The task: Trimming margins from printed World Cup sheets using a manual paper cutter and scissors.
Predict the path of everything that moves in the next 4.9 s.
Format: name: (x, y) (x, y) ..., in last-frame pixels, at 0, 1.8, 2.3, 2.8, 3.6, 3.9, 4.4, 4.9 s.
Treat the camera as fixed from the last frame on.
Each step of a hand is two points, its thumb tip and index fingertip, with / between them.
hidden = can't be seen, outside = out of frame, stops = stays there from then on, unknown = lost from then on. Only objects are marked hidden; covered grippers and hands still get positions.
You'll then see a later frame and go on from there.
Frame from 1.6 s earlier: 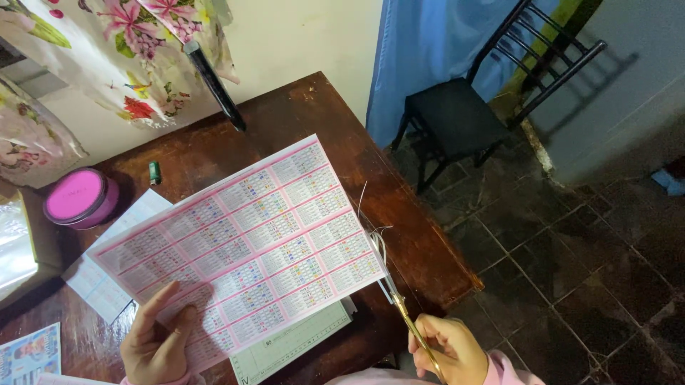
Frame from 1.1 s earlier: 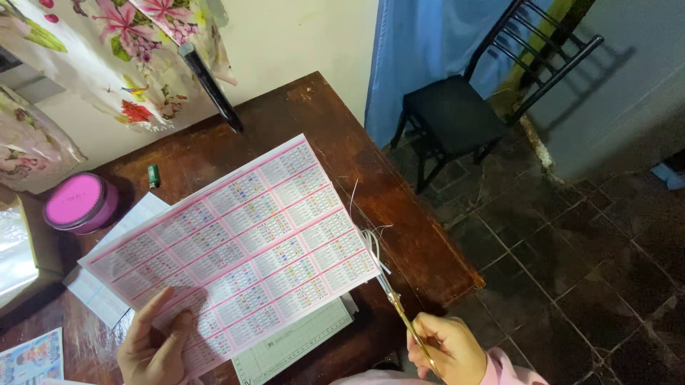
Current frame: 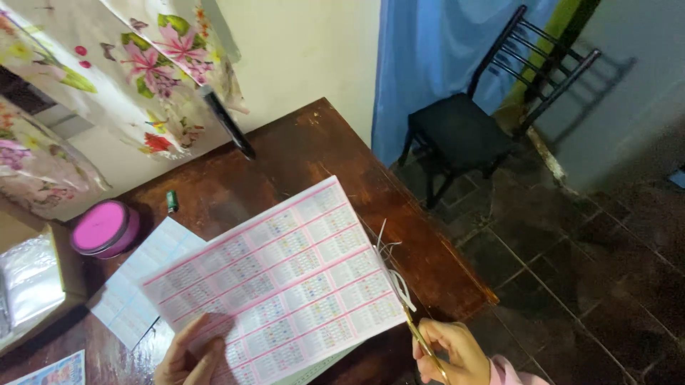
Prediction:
pink printed sheet stack: (280, 291) (281, 292) hidden hidden (150, 350) (143, 357) (202, 356) (227, 350)
gold-handled scissors: (408, 318) (404, 304) (410, 308) (403, 282) (433, 270) (426, 270) stops
bunch of white paper strips: (394, 273) (394, 273) (394, 273) (394, 273) (394, 273) (394, 273) (327, 218) (328, 219)
right hand: (419, 364)/(424, 357) (402, 336)/(420, 339) (405, 344)/(410, 345) (404, 325)/(416, 328) (444, 294)/(453, 290) (409, 330)/(414, 301) (345, 255)/(346, 228) (246, 275)/(227, 239)

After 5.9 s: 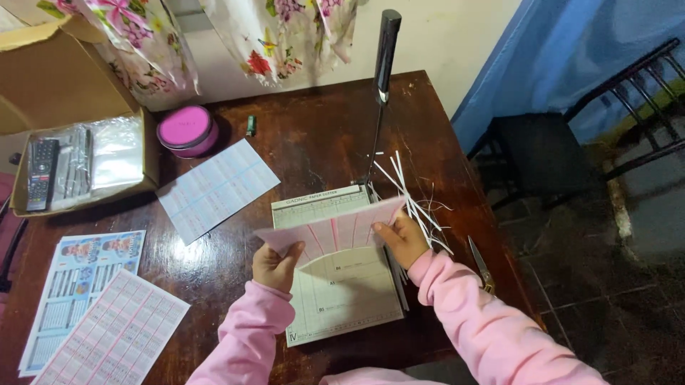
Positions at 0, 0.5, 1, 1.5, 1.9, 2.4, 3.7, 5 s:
pink printed sheet stack: (333, 231) (340, 241) (348, 269) stops
left hand: (300, 246)/(298, 240) (307, 239)/(292, 213) (316, 261)/(289, 229) (314, 259)/(302, 231) (314, 260)/(303, 232) (369, 258)/(366, 216) (374, 265)/(375, 208) (373, 267)/(374, 208)
right hand: (377, 227)/(373, 220) (379, 223)/(383, 213) (378, 246)/(380, 225) (377, 245)/(380, 226) (378, 245)/(380, 226) (379, 243)/(380, 226) (369, 204)/(372, 206) (368, 203)/(371, 205)

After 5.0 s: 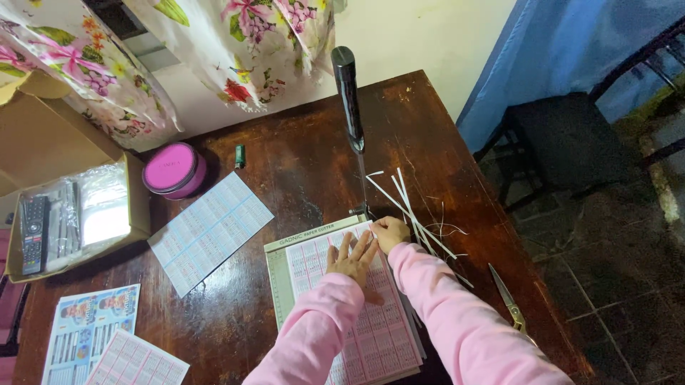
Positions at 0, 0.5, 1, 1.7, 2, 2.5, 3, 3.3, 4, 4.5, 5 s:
pink printed sheet stack: (353, 305) (349, 295) (345, 292) (345, 292) (345, 291) (344, 291) (347, 301) (353, 297) (353, 301) (343, 304) (333, 302)
paper cutter's black-handled blade arm: (358, 143) (358, 143) (358, 143) (358, 143) (358, 143) (358, 143) (358, 143) (346, 133) (421, 329) (428, 355) (427, 358)
left hand: (378, 307)/(375, 236) (376, 298)/(376, 230) (378, 299)/(376, 229) (378, 299)/(376, 229) (379, 298)/(376, 229) (392, 306)/(369, 229) (387, 300)/(368, 232) (365, 257)/(373, 229) (360, 264)/(371, 233) (365, 263)/(365, 235) (371, 302)/(358, 232)
right hand: (370, 223)/(374, 225) (420, 321)/(421, 319) (418, 340)/(419, 339) (418, 340)/(420, 343) (418, 339)/(420, 342) (416, 339)/(418, 342) (407, 296)/(420, 281) (343, 89)/(364, 64) outside/(449, 337) outside/(452, 364) outside/(452, 363)

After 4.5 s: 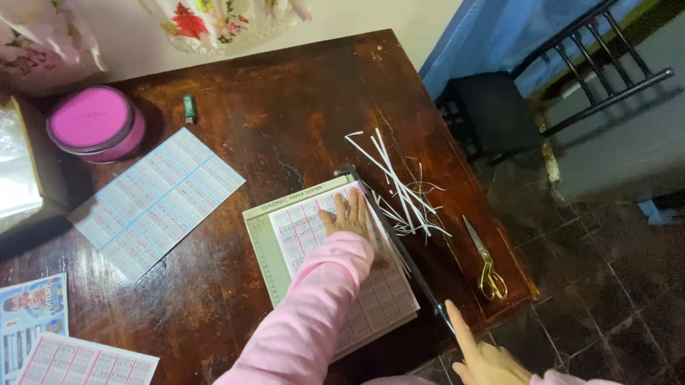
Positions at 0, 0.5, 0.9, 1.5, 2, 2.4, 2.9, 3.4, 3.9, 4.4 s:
pink printed sheet stack: (342, 267) (346, 265) (347, 262) (345, 262) (344, 262) (345, 265) (338, 264) (337, 263) (352, 266) (356, 257)
paper cutter's black-handled blade arm: (433, 302) (432, 304) (429, 305) (424, 306) (421, 306) (420, 309) (424, 295) (387, 62) (381, 59) (381, 59)
left hand: (362, 225)/(360, 197) (387, 259)/(365, 193) (390, 267)/(364, 191) (392, 267)/(363, 192) (392, 266)/(363, 191) (391, 264)/(364, 191) (369, 240)/(359, 189) (346, 216)/(353, 189) (351, 325)/(312, 296) (338, 288)/(312, 266)
right hand: (456, 368)/(458, 305) (455, 368)/(457, 304) (446, 371)/(450, 310) (439, 368)/(442, 311) (437, 362)/(439, 309) (434, 361)/(436, 312) (465, 370)/(449, 310) outside (384, 253)/(390, 245) (413, 250)/(418, 250)

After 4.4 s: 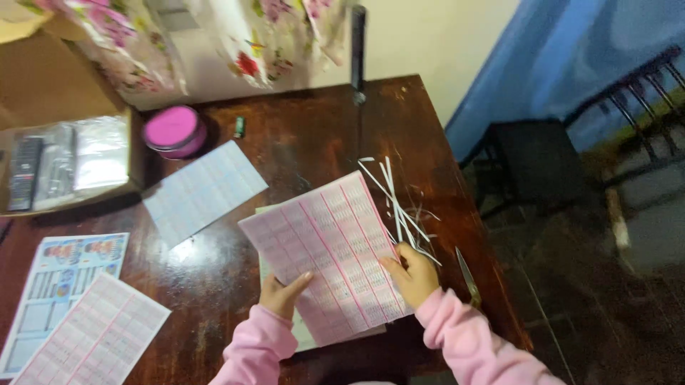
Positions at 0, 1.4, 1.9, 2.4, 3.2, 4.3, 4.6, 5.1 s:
pink printed sheet stack: (332, 259) hidden hidden (325, 241) (319, 260) (343, 258) (325, 251) (343, 244)
left hand: (310, 280)/(297, 260) (256, 266)/(149, 266) unknown

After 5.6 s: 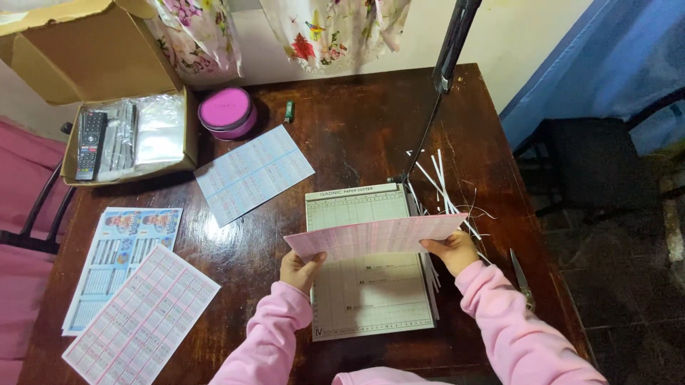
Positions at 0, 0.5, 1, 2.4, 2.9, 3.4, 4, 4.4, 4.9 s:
pink printed sheet stack: (377, 237) (379, 229) (379, 240) (389, 272) (381, 260) stops
left hand: (322, 255)/(321, 248) (321, 254)/(318, 245) (353, 262)/(324, 197) (363, 271)/(336, 234) (355, 265)/(339, 228) stops
right hand: (424, 242)/(424, 233) (442, 222)/(442, 211) (424, 177)/(420, 165) (430, 250)/(433, 233) (425, 242)/(422, 227) (411, 193)/(414, 192) stops

